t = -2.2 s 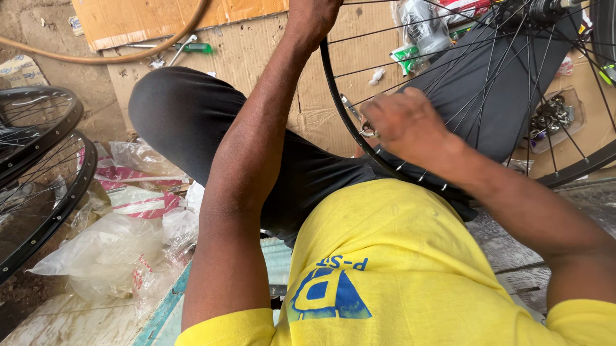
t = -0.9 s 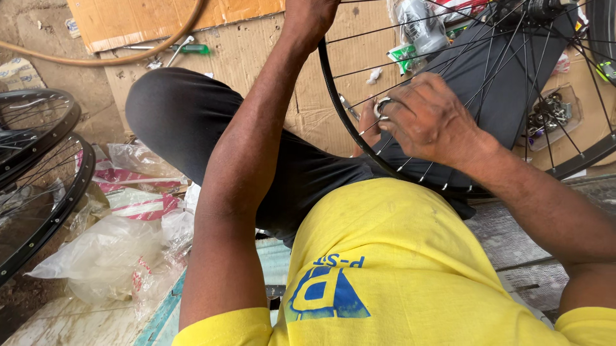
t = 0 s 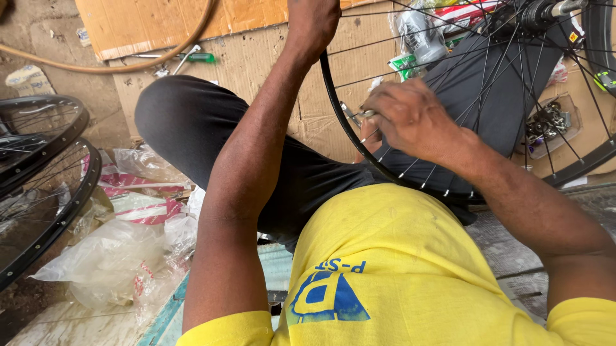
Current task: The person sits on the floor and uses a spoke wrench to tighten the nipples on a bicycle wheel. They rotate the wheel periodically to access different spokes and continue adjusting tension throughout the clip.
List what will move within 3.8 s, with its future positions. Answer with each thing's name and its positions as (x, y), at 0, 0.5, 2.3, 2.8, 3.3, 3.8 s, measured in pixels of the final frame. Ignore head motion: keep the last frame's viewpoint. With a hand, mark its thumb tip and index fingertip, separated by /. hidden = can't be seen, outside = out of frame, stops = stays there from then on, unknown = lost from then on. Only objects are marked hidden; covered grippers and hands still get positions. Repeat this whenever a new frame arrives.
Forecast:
black spoked bicycle wheel: (526, 24) (515, 22) hidden (491, 48) (503, 43) (506, 38)
round silver spoke wrench: (370, 114) (362, 131) (367, 136) (372, 134) stops
left hand: outside/(336, 8) outside unknown
right hand: (371, 117)/(369, 106) (364, 142)/(362, 121) (376, 128)/(372, 118) (376, 141)/(374, 124) (383, 148)/(379, 131) (377, 149)/(374, 133)

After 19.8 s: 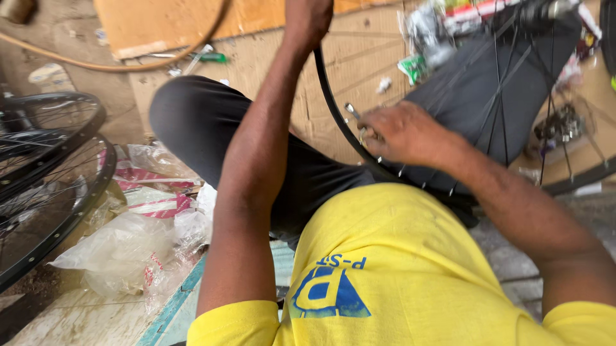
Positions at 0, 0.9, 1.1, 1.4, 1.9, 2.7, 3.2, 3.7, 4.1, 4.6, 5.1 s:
black spoked bicycle wheel: (526, 22) outside outside outside outside hidden hidden outside outside outside outside
round silver spoke wrench: (369, 134) (345, 147) (343, 146) (345, 145) (367, 148) (369, 135) (379, 133) (355, 136) (375, 124) (392, 128) (388, 125)
right hand: (369, 142)/(364, 124) (349, 147)/(337, 131) (343, 149)/(334, 133) (344, 149)/(339, 134) (365, 148)/(358, 135) (379, 130)/(363, 118) (382, 150)/(379, 137) (370, 144)/(363, 131) (387, 133)/(390, 128) (398, 135)/(401, 129) (386, 136)/(389, 126)

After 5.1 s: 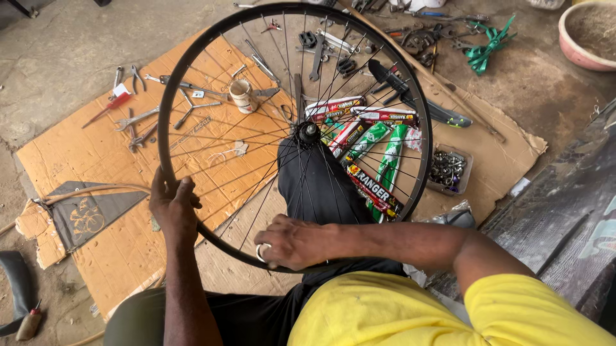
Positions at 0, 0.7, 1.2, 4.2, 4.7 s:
right hand: (269, 259)/(264, 252) (284, 253)/(271, 247) (285, 255)/(271, 247) (273, 263)/(262, 259) (274, 256)/(266, 253)

